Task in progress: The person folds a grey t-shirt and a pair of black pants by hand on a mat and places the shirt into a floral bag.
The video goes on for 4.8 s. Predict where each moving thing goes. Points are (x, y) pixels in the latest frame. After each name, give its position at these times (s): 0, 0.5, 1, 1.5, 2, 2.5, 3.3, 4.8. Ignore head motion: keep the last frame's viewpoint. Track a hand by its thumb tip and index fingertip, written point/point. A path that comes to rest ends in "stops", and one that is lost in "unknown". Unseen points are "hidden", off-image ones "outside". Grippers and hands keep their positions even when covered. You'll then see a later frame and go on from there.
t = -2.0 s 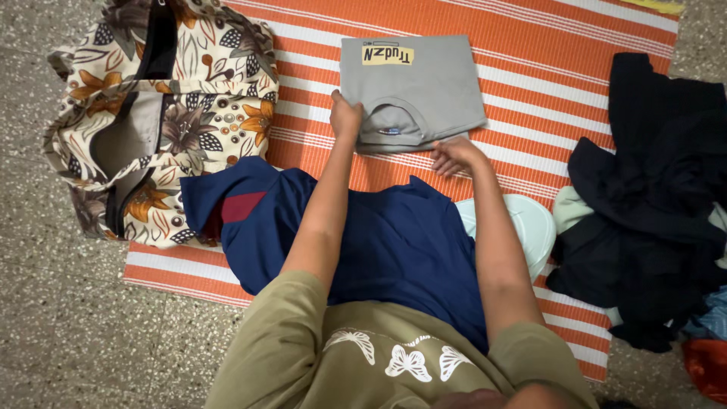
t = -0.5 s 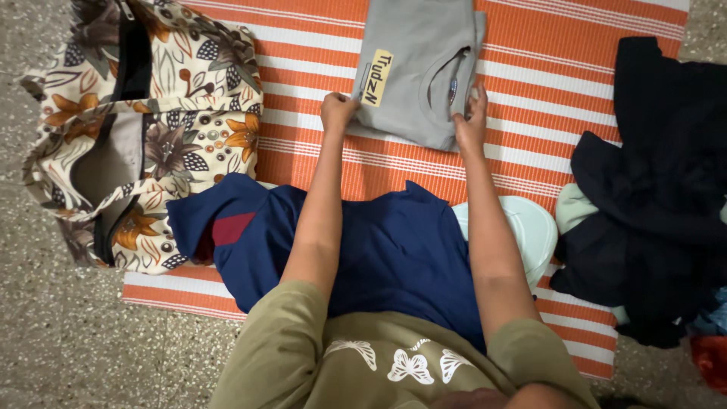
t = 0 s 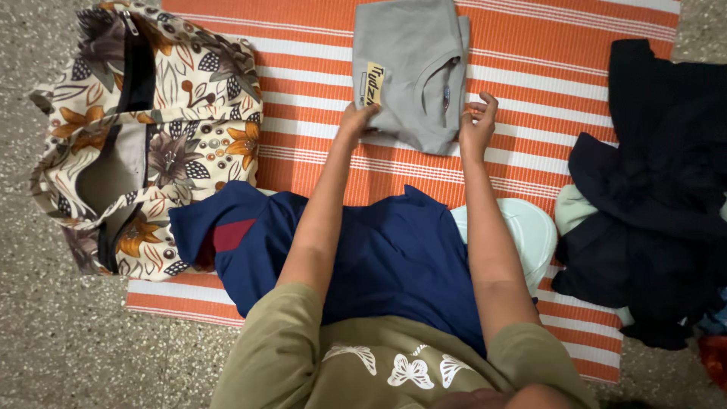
grey folded t-shirt: (411, 75) (447, 97) (450, 96) (425, 92) (418, 109) (423, 106) (423, 106) (425, 71)
left hand: (375, 105)/(369, 103) (449, 157)/(449, 163) (404, 143)/(415, 109) (386, 125)/(385, 120) (385, 143)/(378, 138) (414, 130)/(416, 108) (395, 102)/(387, 75) (406, 130)/(420, 102)
right hand: (468, 114)/(482, 93) (504, 111)/(524, 96) (489, 130)/(520, 124) (460, 115)/(481, 91) (475, 125)/(489, 98) (416, 119)/(422, 98) (452, 103)/(468, 83) (465, 109)/(465, 105)

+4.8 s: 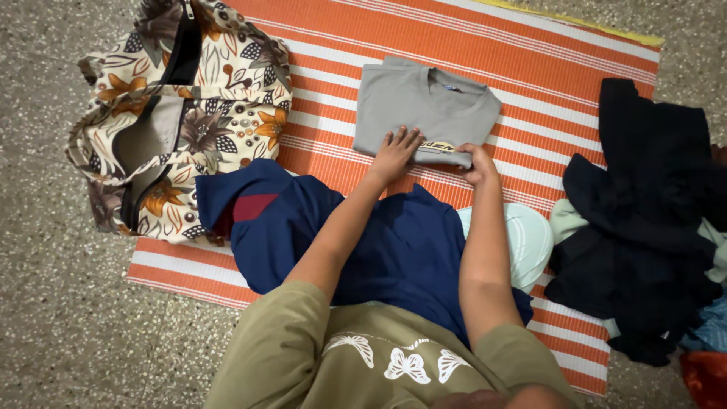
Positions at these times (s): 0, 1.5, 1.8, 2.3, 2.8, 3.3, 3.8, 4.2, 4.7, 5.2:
grey folded t-shirt: (425, 111) (451, 102) (453, 98) (456, 95) (446, 92) stops
floral fabric bag: (182, 119) (182, 119) (182, 119) (182, 119) (159, 114) (163, 112) (170, 120) (185, 110) (222, 107) (215, 118)
left hand: (408, 159)/(421, 135) (425, 165)/(428, 137) (420, 160)/(427, 136) (310, 60)/(299, 45) (255, 63)/(225, 50) (262, 58)/(230, 49) (269, 62)/(230, 47) (289, 73)/(258, 40) (302, 69)/(300, 65) (129, 114)/(91, 124)
right hand: (457, 144)/(456, 143) (485, 124)/(480, 122) (461, 124)/(472, 119) (485, 123)/(508, 115) (303, 79)/(302, 61) (277, 55)/(277, 66) (297, 57)/(297, 61) (321, 63)/(324, 63) (363, 116)/(367, 115) (328, 98)/(339, 83)

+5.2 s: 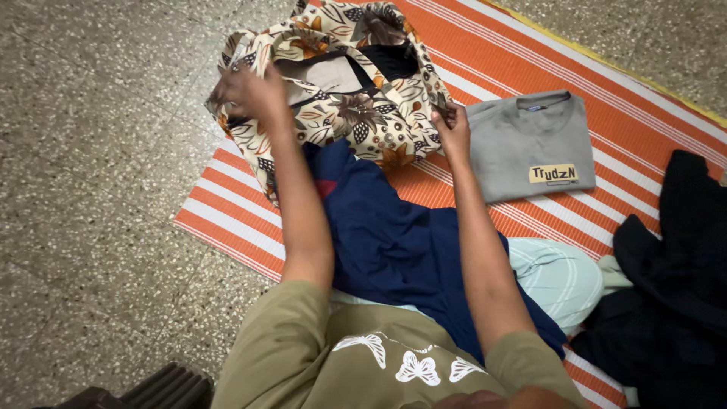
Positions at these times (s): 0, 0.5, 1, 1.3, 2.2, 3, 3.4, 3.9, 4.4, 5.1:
grey folded t-shirt: (529, 145) (529, 145) (529, 145) (529, 145) (529, 145) (529, 145) (529, 145) (630, 221) stops
floral fabric bag: (335, 93) (347, 87) (422, 85) (480, 110) (510, 121) (504, 119) (512, 123) (510, 123) (512, 127) (515, 134)
left hand: (269, 63)/(235, 60) (278, 105)/(225, 102) (353, 68)/(308, 37) (415, 84)/(382, 43) (484, 226)/(471, 232) (460, 146)/(462, 117) (467, 158)/(463, 140) (480, 140)/(466, 128) (480, 144)/(467, 133) (498, 163)/(511, 138)
right hand: (435, 113)/(447, 104) (455, 115)/(459, 108) (518, 147)/(525, 137) (569, 185)/(578, 175) (622, 180)/(618, 171) (521, 169)/(538, 159) (527, 196)/(542, 196) (663, 251)/(674, 265) (640, 243)/(642, 262) (624, 241)/(636, 240)

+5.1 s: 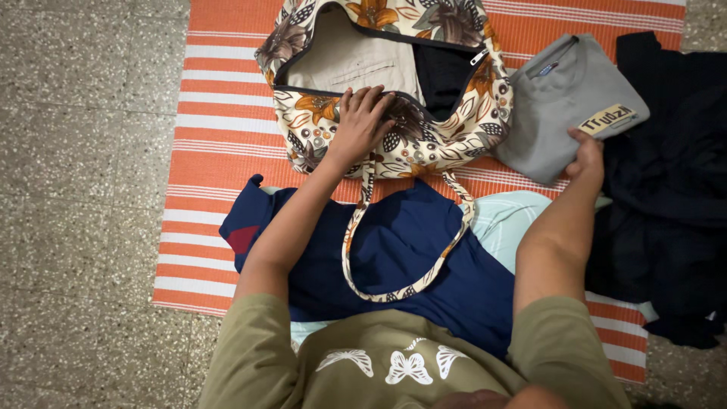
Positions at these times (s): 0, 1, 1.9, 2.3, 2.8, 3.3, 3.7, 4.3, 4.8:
grey folded t-shirt: (570, 105) (585, 47) (322, 75) (303, 77) (327, 77) (307, 84) (331, 81) (332, 49) (310, 85)
floral fabric bag: (391, 86) (363, 77) stops
left hand: (393, 122)/(390, 93) (381, 99)/(374, 73) (335, 69)/(337, 64) (331, 68)/(344, 62) (329, 66)/(347, 71) (341, 70)/(349, 75) (348, 94)/(340, 77) outside (312, 58)/(312, 53)
right hand: (567, 126)/(582, 117) (659, 41)/outside (421, 63)/(424, 54) (339, 94)/(353, 55) (341, 78)/(349, 72) (377, 54)/(381, 42) (425, 53)/(428, 49) (426, 49)/(445, 34) (382, 110)/(375, 122)

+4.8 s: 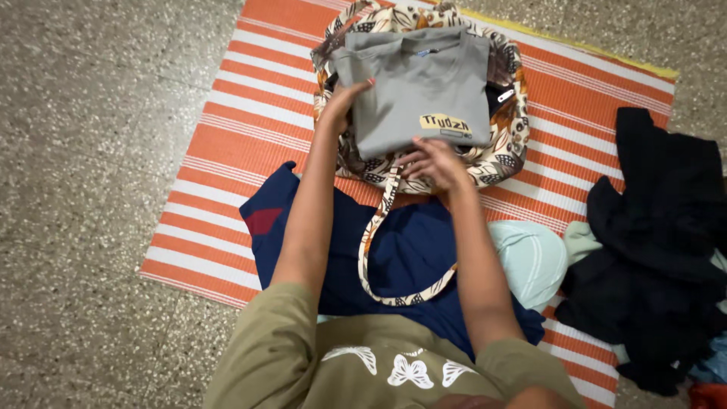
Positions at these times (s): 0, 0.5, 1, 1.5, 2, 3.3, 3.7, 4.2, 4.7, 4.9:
grey folded t-shirt: (418, 91) (426, 95) (422, 100) (423, 100) (425, 96) (428, 98) (431, 101) (425, 99) (422, 66) (418, 67)
left hand: (369, 79)/(365, 75) (377, 100)/(362, 75) (372, 85)/(361, 68) (357, 50)/(371, 58) (359, 34)/(374, 39) (370, 74)/(340, 43) (378, 91)/(381, 56) (373, 79)/(346, 68) (358, 40)/(346, 36) (356, 49)/(339, 41)
right hand: (419, 139)/(410, 148) (470, 91)/(495, 82) (485, 89)/(483, 90) (489, 35)/(501, 34) outside (479, 72)/(493, 66) (466, 83)/(487, 71) (468, 82)/(485, 79) (476, 50)/(489, 38) (471, 55)/(492, 42)

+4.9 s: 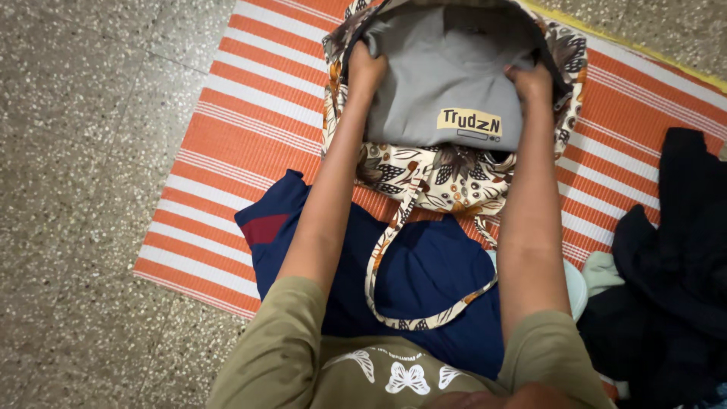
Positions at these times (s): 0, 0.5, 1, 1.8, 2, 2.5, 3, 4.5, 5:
grey folded t-shirt: (448, 80) (436, 86) (443, 91) (454, 112) stops
floral fabric bag: (452, 105) (452, 105) (452, 105) (452, 112) (449, 113) (444, 125) (445, 123) (459, 110) (458, 111)
left hand: (383, 54)/(366, 44) (380, 57)/(366, 35) (406, 89)/(395, 57) (410, 164)/(421, 136) (412, 159)/(423, 135) (439, 168)/(431, 155) (404, 169)/(388, 152) (406, 103)/(376, 84) (411, 84)/(386, 58)
right hand: (505, 71)/(529, 57) (452, 60)/(470, 28) (439, 87)/(441, 66) (455, 152)/(462, 148) (442, 156)/(460, 141) (430, 226)/(434, 206) (487, 199)/(513, 175) (425, 130)/(434, 105) (427, 133)/(435, 108)

